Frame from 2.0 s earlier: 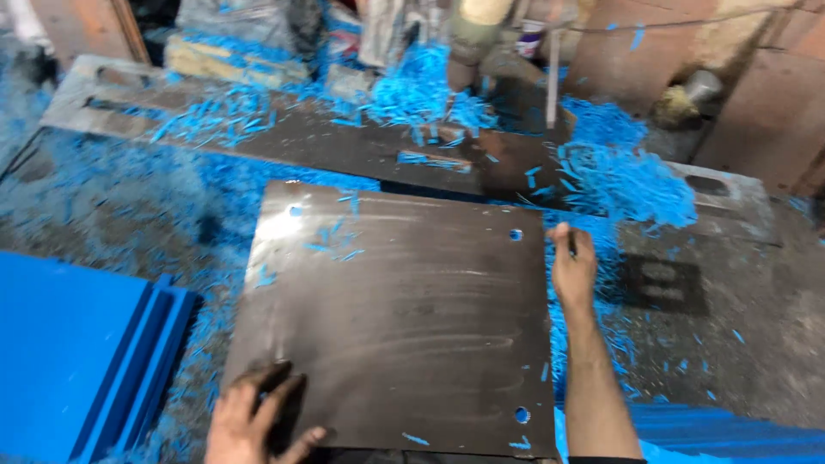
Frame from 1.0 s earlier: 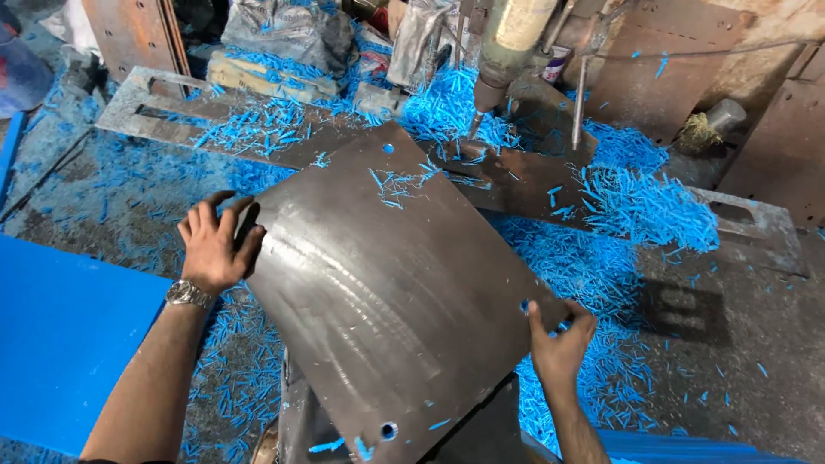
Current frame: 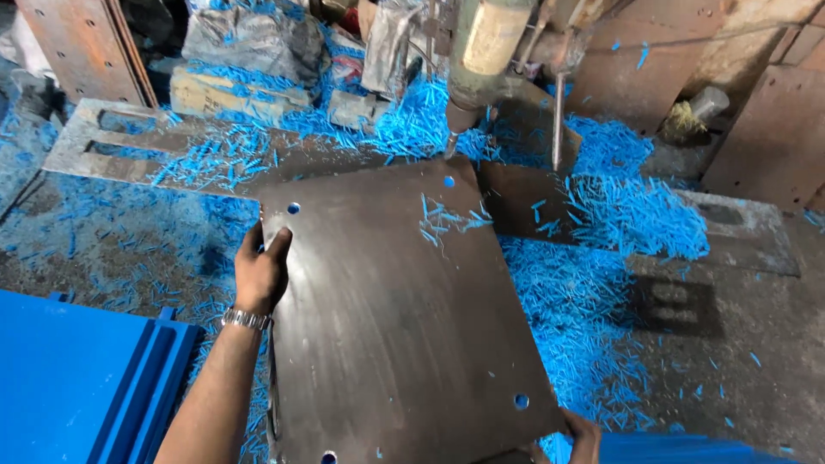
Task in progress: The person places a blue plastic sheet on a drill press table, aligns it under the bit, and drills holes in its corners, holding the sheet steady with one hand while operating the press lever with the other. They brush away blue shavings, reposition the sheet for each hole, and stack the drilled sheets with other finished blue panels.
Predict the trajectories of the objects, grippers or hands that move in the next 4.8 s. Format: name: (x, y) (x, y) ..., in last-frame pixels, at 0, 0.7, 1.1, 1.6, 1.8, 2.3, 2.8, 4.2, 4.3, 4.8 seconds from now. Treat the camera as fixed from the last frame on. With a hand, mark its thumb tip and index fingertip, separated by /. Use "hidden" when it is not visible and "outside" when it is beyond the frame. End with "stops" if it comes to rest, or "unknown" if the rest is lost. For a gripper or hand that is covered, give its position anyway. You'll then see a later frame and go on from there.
brown metal template plate with corner holes: (400, 322) (397, 304) (398, 304) (403, 288) (393, 320) (335, 344) (285, 333) (306, 323) stops
left hand: (284, 235)/(263, 224) (283, 227)/(272, 230) (291, 227)/(281, 228) (295, 208)/(284, 217) (282, 233)/(265, 242) (217, 286)/(209, 286) (146, 329)/(143, 330) (179, 309)/(175, 306) (184, 307)/(180, 306) (182, 303)/(181, 302)
right hand: (521, 440)/(562, 411) (518, 417)/(560, 385) (521, 417)/(563, 385) (530, 388)/(567, 354) unknown

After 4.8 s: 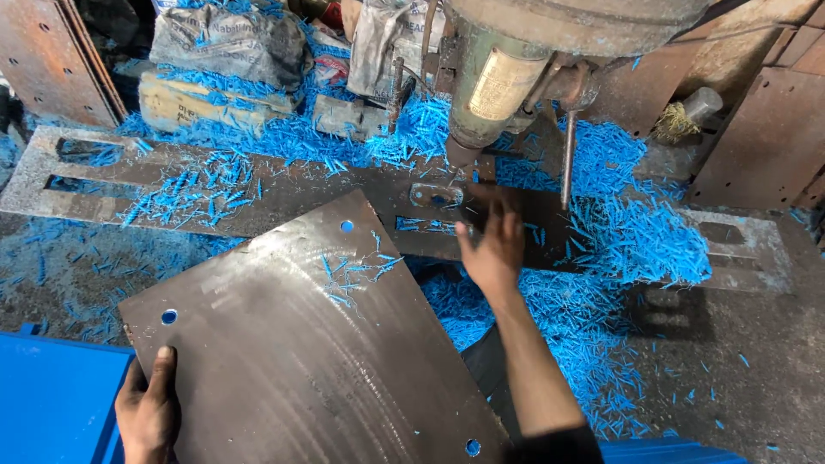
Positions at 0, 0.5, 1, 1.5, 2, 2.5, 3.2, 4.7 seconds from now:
brown metal template plate with corner holes: (307, 361) (332, 355) (400, 346) (411, 316) (410, 321) (401, 324) (405, 327) (407, 329)
drill press feed lever: (571, 131) (571, 131) (571, 131) (571, 131) (571, 131) (571, 131) (571, 131) (605, 169)
left hand: (164, 355)/(163, 350) (188, 335)/(183, 326) (274, 283)/(260, 281) (290, 245)/(268, 252) (288, 251)/(267, 256) (282, 260)/(254, 266) (423, 208)/(381, 173) (422, 211)/(386, 176)
right hand: (457, 232)/(485, 209) (507, 426)/(504, 405) (560, 433)/(565, 426) (552, 428)/(562, 380) (538, 440)/(562, 390) (538, 441)/(561, 395) (573, 420)/(579, 366) (616, 235)/(627, 228)

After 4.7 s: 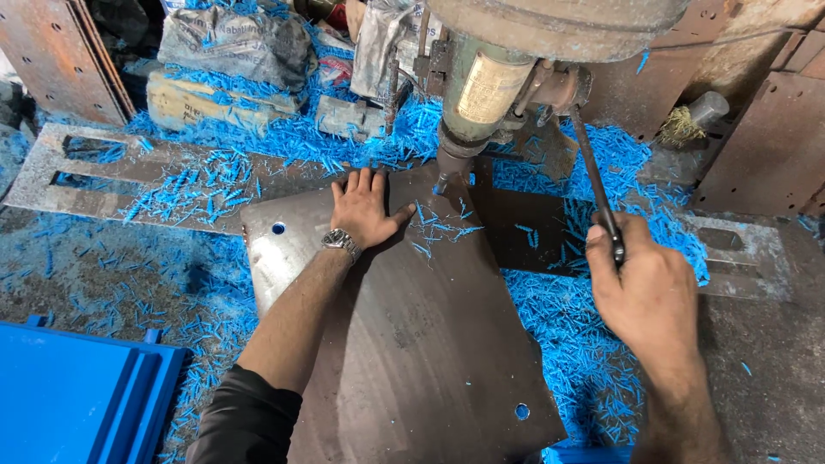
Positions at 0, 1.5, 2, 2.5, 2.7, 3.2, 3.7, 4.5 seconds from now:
drill press feed lever: (593, 168) (571, 149) (568, 152) (569, 151) (565, 151) (559, 151) (557, 152) (553, 156)
right hand: (600, 235)/(611, 229) (558, 198)/(576, 221) (567, 200)/(557, 217) (561, 202)/(554, 220) (558, 201)/(554, 221) (550, 201)/(548, 217) (542, 200)/(541, 221) (529, 201)/(526, 216)

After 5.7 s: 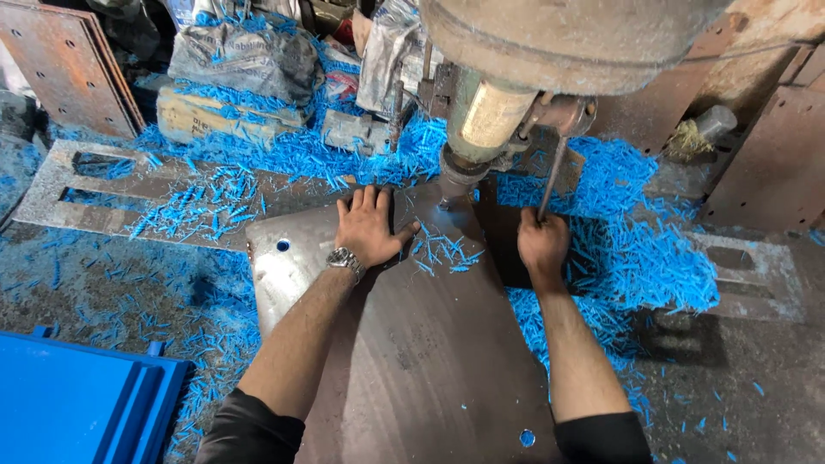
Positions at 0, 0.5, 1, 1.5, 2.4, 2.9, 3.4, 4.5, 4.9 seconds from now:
drill press feed lever: (556, 170) (553, 172) (554, 165) (551, 157) (546, 141) (544, 141) (549, 134) (571, 157) (571, 157)
left hand: (415, 228)/(387, 193) (414, 230)/(387, 195) (411, 231)/(384, 197) (413, 231)/(385, 197) (414, 229)/(385, 194) (412, 230)/(383, 195) (409, 226)/(381, 190) (413, 227)/(377, 192) (380, 218)/(351, 198)
right hand: (527, 210)/(521, 229) (528, 200)/(522, 217) (524, 194)/(519, 210) (524, 174)/(521, 183) (519, 142)/(519, 143) (520, 141)/(520, 142) (534, 138)/(538, 139) (777, 111)/(690, 170) (487, 403)/(482, 374)

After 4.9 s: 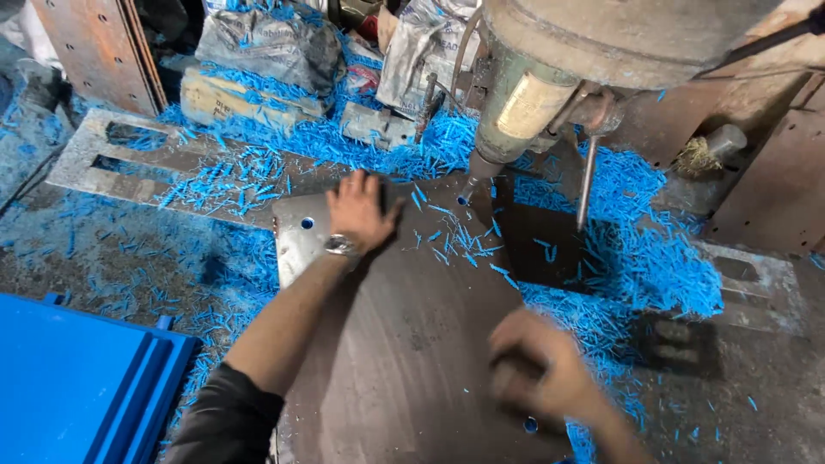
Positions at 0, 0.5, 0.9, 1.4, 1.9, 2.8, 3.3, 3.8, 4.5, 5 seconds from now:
brown metal template plate with corner holes: (412, 325) (416, 344) (430, 345) (441, 399) (438, 404) (475, 410) outside outside (654, 346) (629, 339)
left hand: (400, 202)/(372, 180) (328, 206)/(309, 195) (302, 244)/(268, 243) (290, 428)/(253, 437) (271, 420)/(267, 400) (265, 425)/(267, 412) (575, 416)/(565, 406) (611, 401)/(607, 387) (240, 392)/(244, 393) (250, 390)/(247, 393)
right hand: (505, 374)/(500, 349) outside/(495, 435) (577, 414)/(557, 377) (587, 381)/(593, 381) (590, 369)/(592, 369) (684, 403)/(681, 384) unknown

